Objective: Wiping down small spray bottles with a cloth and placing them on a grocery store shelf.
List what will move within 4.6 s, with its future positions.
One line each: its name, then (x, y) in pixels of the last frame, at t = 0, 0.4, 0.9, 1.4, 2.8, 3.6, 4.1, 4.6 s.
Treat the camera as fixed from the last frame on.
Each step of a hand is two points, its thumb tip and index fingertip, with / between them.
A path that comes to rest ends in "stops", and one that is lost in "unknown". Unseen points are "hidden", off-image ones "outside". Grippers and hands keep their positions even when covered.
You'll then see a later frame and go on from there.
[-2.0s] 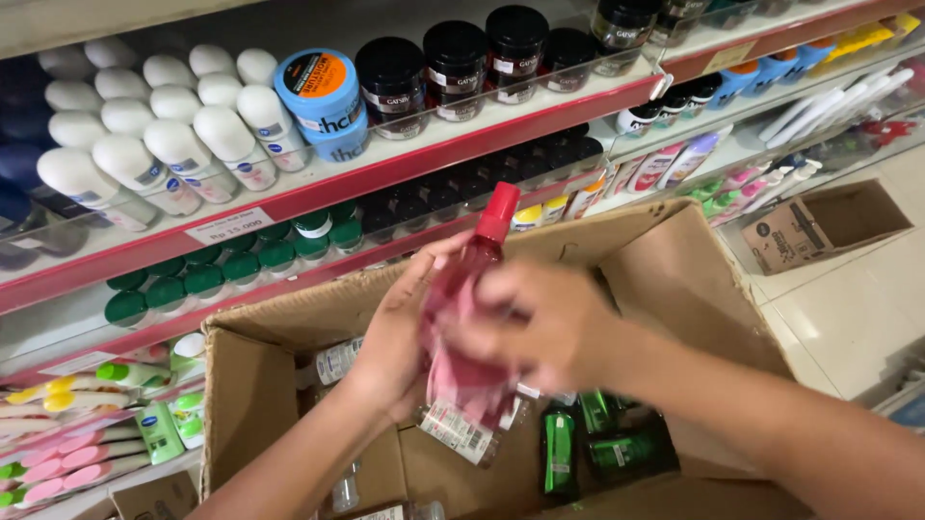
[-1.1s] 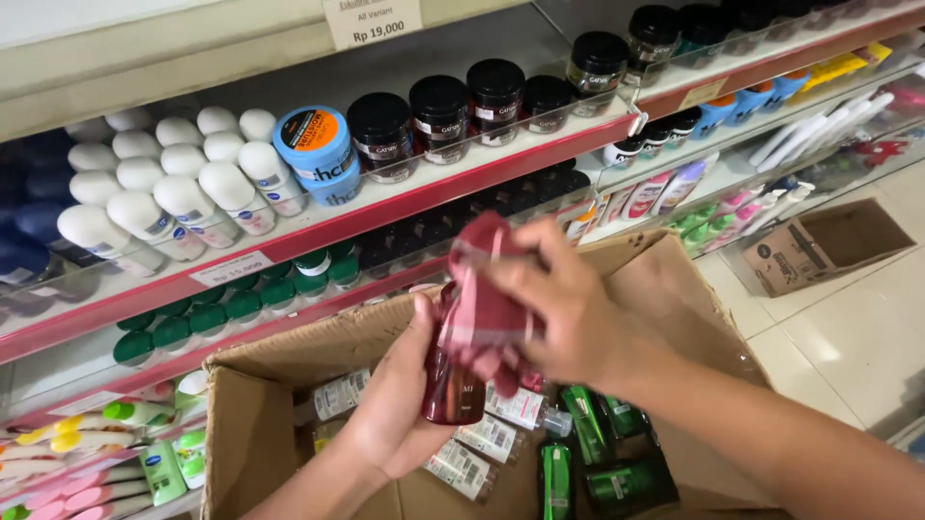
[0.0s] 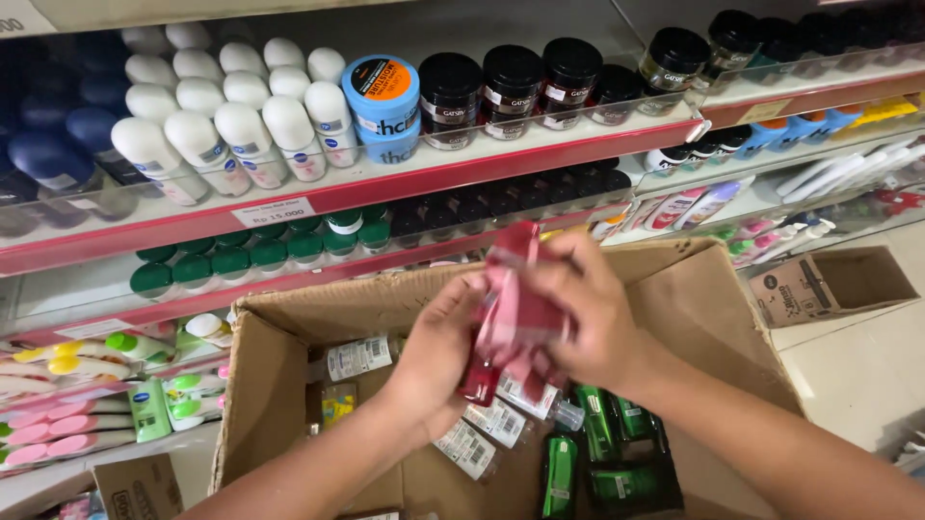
red spray bottle: (491, 321) (468, 300) (481, 265) (542, 311) (478, 282) (455, 258) (444, 254) (513, 290)
red plaid cloth: (523, 311) (491, 353) (523, 325) (589, 279) (510, 357) (532, 351) (505, 434) (522, 380)
left hand: (476, 283)/(508, 282) (456, 260)/(513, 272) (466, 264)/(500, 260) (516, 292)/(553, 320) (481, 273)/(465, 212) (448, 253)/(442, 199) (403, 220)/(424, 170) (458, 265)/(500, 232)
right hand: (499, 357)/(493, 308) (481, 386)/(464, 334) (506, 332)/(507, 264) (580, 253)/(564, 236) (480, 411)/(476, 278) (512, 363)/(504, 286) (489, 410)/(483, 372) (502, 355)/(512, 306)

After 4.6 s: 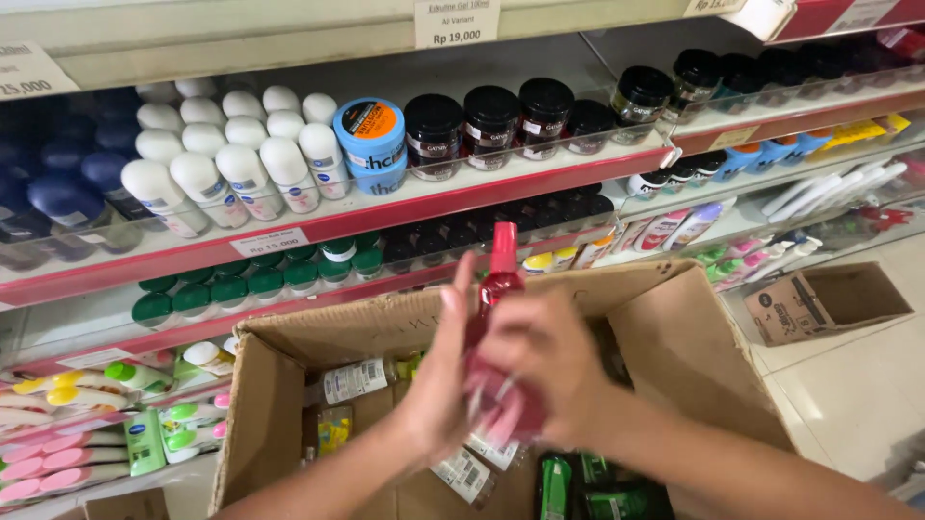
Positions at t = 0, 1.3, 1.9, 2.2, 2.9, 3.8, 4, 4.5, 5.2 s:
red spray bottle: (496, 312) (464, 283) (503, 319) (514, 332) (491, 309) (494, 325) (487, 336) (499, 341) (455, 304)
red plaid cloth: (503, 397) (501, 401) (553, 352) (513, 451) (511, 380) (497, 435) (531, 366) (563, 333) (509, 393)
left hand: (441, 289)/(483, 257) (417, 259)/(504, 261) (467, 290)/(490, 268) (483, 296)/(514, 299) (459, 283)/(511, 312) (463, 294)/(501, 294) (467, 294)/(512, 291) (498, 323)/(522, 279) (439, 282)/(464, 287)
right hand: (485, 374)/(492, 327) (482, 378)/(467, 369) (544, 349)/(537, 303) (491, 432)/(481, 400) (484, 397)/(480, 350) (477, 420)/(450, 390) (500, 381)/(489, 327) (532, 330)/(523, 282) (483, 394)/(475, 340)

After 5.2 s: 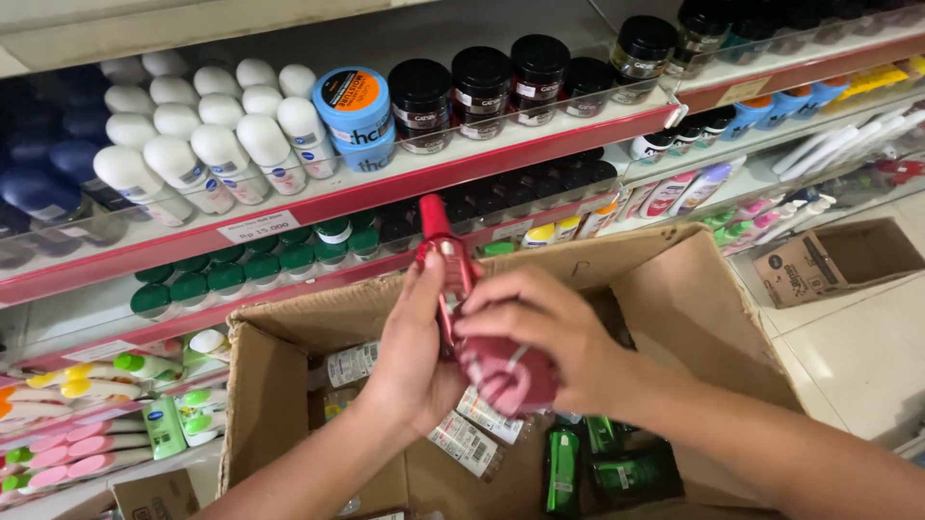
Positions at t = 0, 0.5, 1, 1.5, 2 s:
red spray bottle: (448, 280) (434, 280) (444, 273) (492, 312) (492, 319)
red plaid cloth: (506, 373) (488, 380) (482, 384) (535, 306) (554, 289)
left hand: (430, 257)/(458, 262) (417, 260)/(440, 258) (401, 253)/(464, 263) (472, 283)/(508, 276) (474, 273)/(512, 292)
right hand: (479, 374)/(468, 318) (464, 382)/(452, 330) (469, 383)/(451, 340) (503, 305)/(497, 266) (521, 240)/(520, 223)

